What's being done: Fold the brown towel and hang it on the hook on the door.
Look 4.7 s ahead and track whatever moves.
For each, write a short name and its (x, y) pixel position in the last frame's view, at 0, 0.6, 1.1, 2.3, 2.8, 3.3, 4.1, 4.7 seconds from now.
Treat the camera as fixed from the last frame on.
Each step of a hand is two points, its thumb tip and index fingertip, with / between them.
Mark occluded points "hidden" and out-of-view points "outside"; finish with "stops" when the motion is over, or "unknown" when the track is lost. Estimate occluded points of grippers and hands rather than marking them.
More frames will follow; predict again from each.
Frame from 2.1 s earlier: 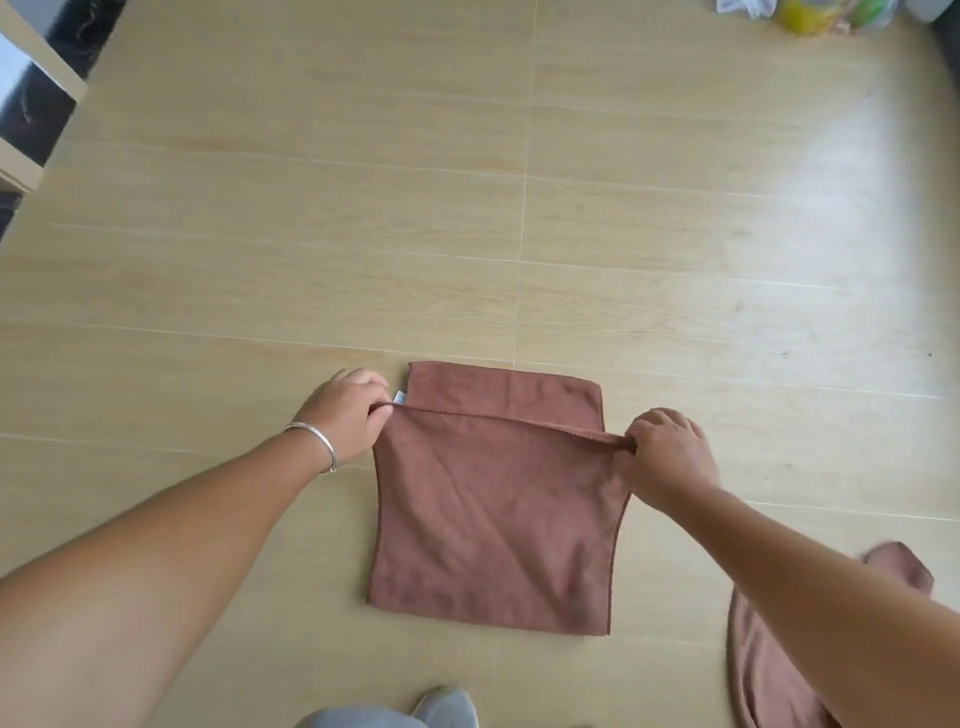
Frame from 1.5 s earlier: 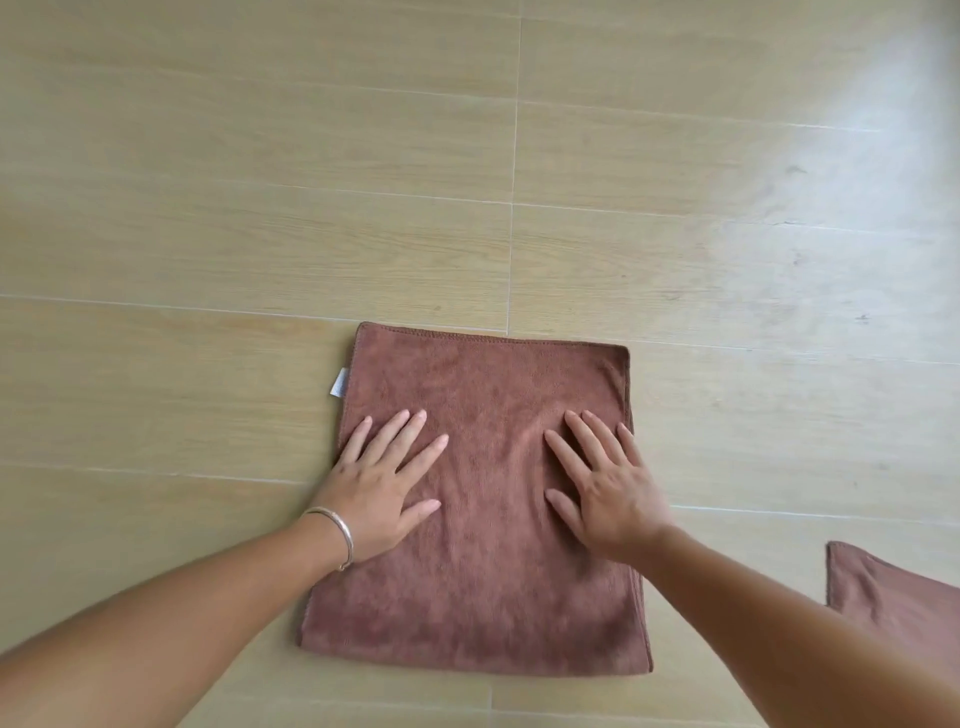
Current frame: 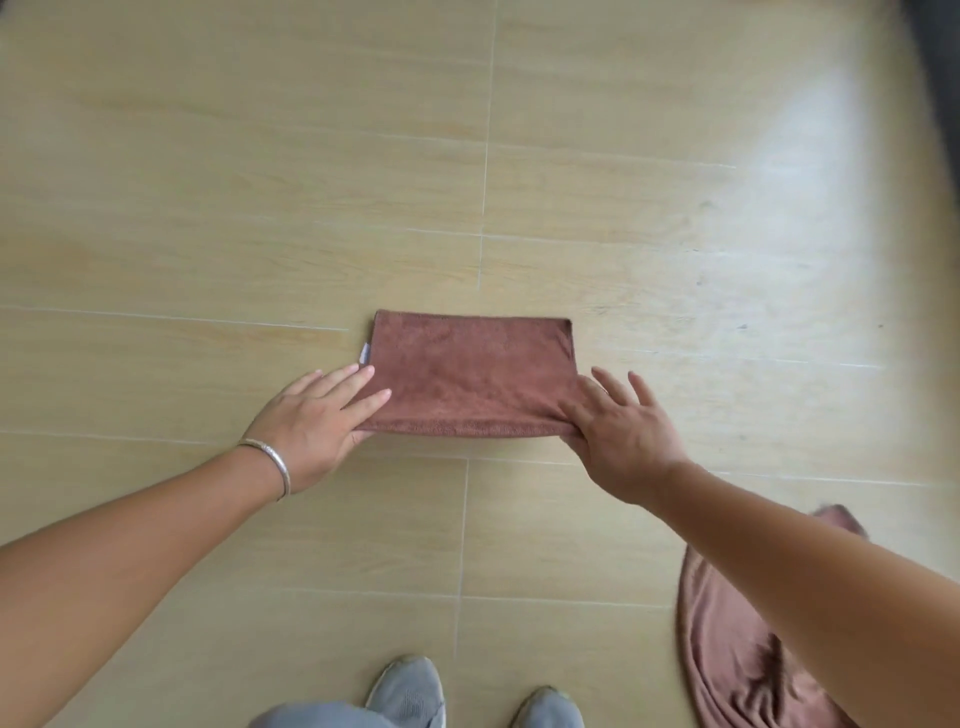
brown towel: (473, 378) (721, 105) hidden hidden hidden hidden hidden hidden

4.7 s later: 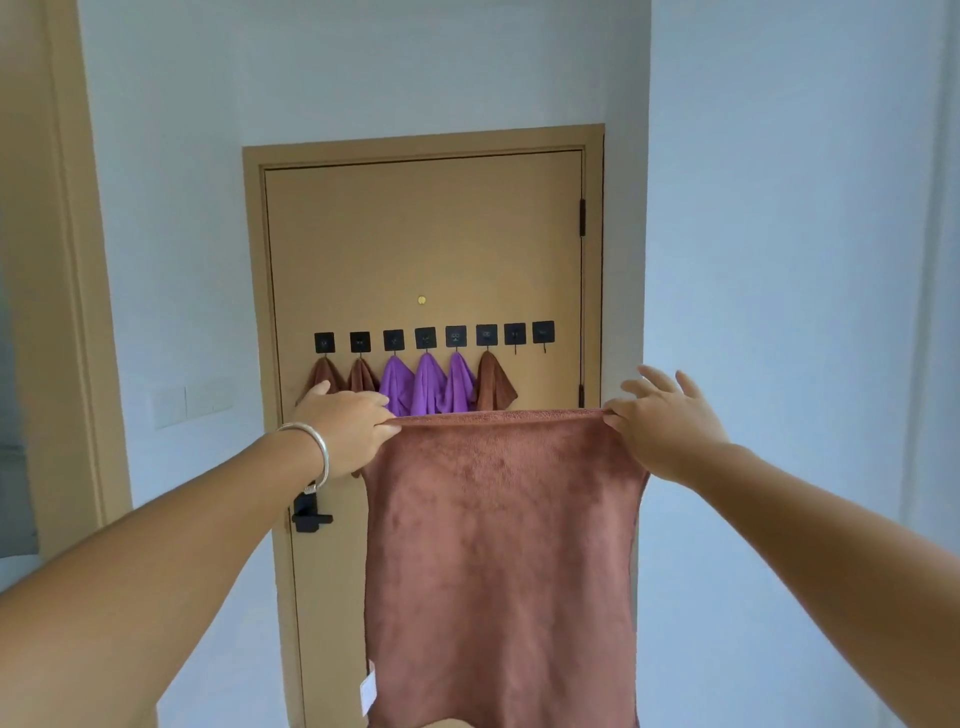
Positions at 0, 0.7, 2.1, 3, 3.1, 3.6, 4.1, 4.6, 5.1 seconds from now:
brown towel: (502, 570) (492, 453) (507, 388) (524, 404) (522, 401) (511, 410) (511, 410) hidden hidden
left hand: (392, 419)/(395, 419) (436, 382)/(436, 387) (490, 349)/(499, 346) (508, 381)/(498, 376) (505, 368)/(500, 367) (533, 362)/(536, 337) (571, 370)/(578, 340) (659, 382)/(677, 335) (805, 523)/(893, 398)
right hand: (617, 417)/(602, 405) (561, 389)/(559, 388) (535, 349)/(529, 348) (532, 371)/(538, 372) (537, 368)/(542, 369) (563, 361)/(568, 342) (597, 373)/(606, 350) (688, 393)/(713, 351) (862, 665)/outside

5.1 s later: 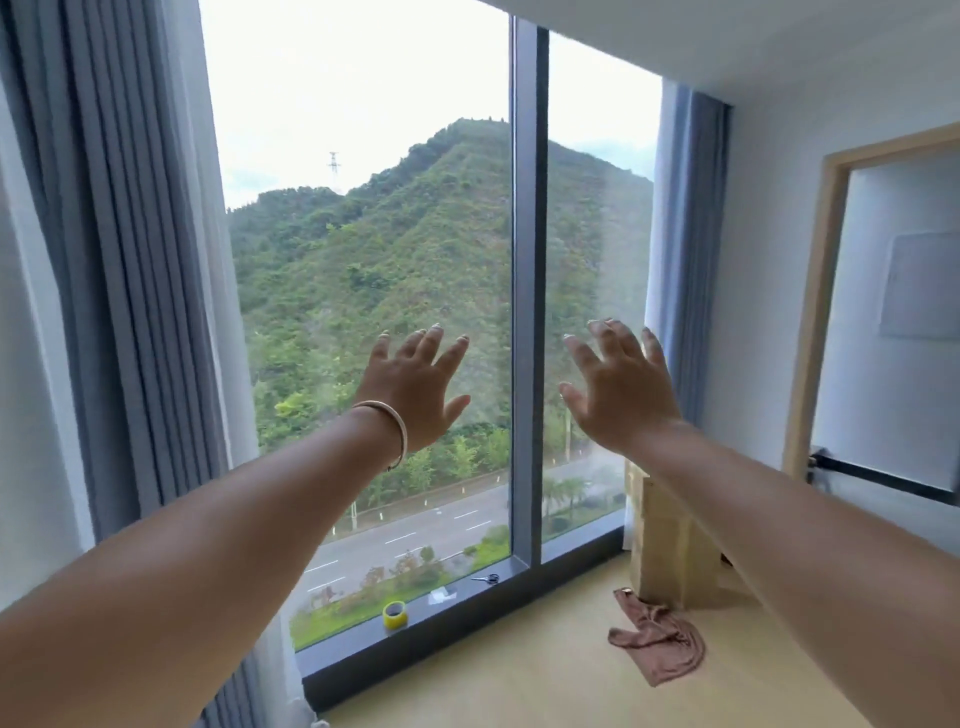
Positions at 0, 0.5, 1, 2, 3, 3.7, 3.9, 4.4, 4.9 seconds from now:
left hand: (470, 389)/(465, 326) (777, 430)/(772, 368) (881, 398)/(883, 350) (927, 388)/(923, 358) (751, 368)/(744, 352) (665, 429)/(648, 420) (666, 466)/(647, 462) (670, 593)/(653, 597) (650, 668)/(636, 672)
right hand: (562, 382)/(570, 332) (951, 442)/outside outside outside (785, 372)/(783, 360) (678, 426)/(665, 418) (679, 460)/(664, 454) (670, 564)/(655, 561) (632, 633)/(620, 625)

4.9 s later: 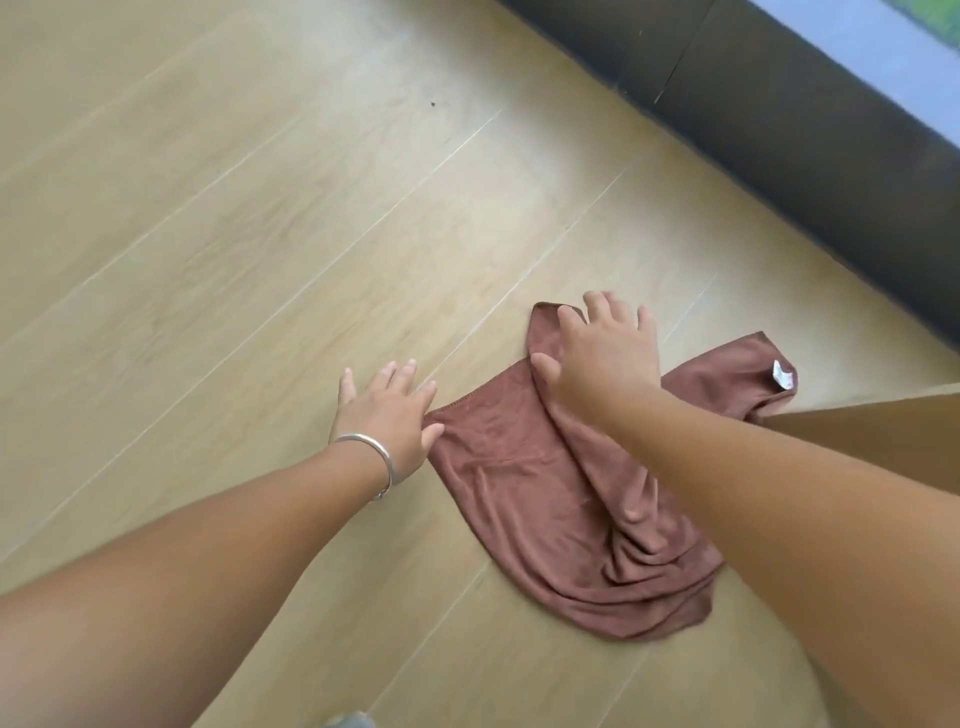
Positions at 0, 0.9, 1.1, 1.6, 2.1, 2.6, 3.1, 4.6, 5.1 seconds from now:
brown towel: (600, 503) (564, 472) (483, 379) hidden hidden (121, 536) (174, 548) (267, 439) (259, 445)
left hand: (441, 417)/(432, 375) (367, 418)/(367, 399) (133, 347)/(139, 332) unknown
right hand: (535, 352)/(566, 315) (602, 285)/(611, 288) (630, 149)/(638, 158) unknown

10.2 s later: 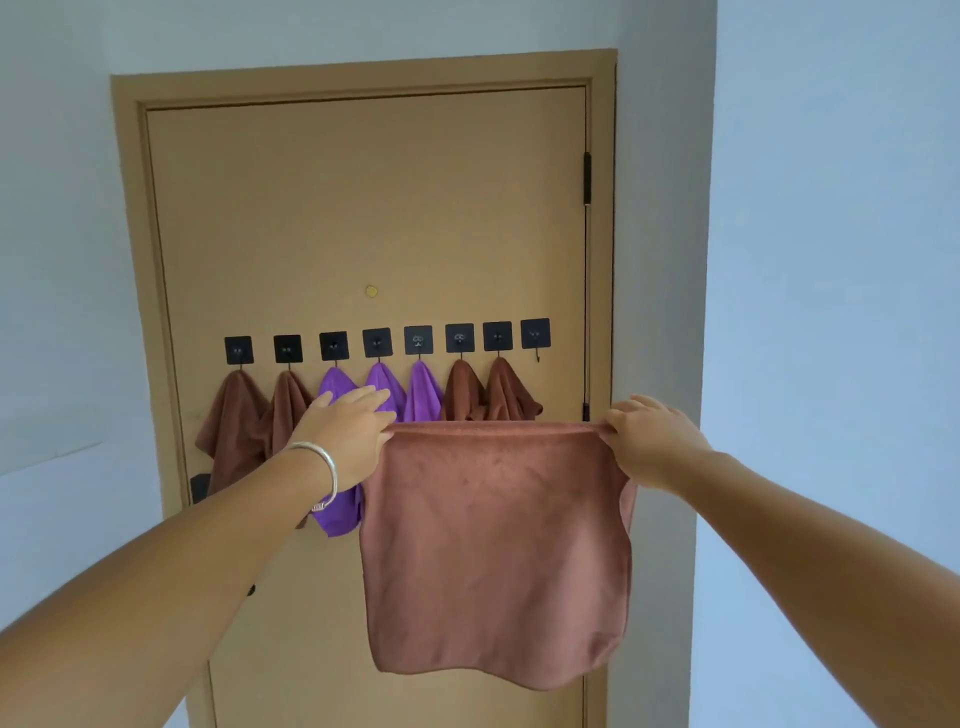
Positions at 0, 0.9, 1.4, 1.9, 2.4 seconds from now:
brown towel: (498, 548) (531, 429) (522, 425) (547, 437) (551, 442)
left hand: (386, 425)/(396, 409) (485, 359)/(512, 345) (494, 358)/(503, 359) (543, 393)/(537, 388) (535, 432)/(529, 414)
right hand: (599, 424)/(596, 427) (581, 355)/(576, 350) (569, 363)/(567, 359) (558, 387)/(557, 386) (557, 395)/(564, 398)

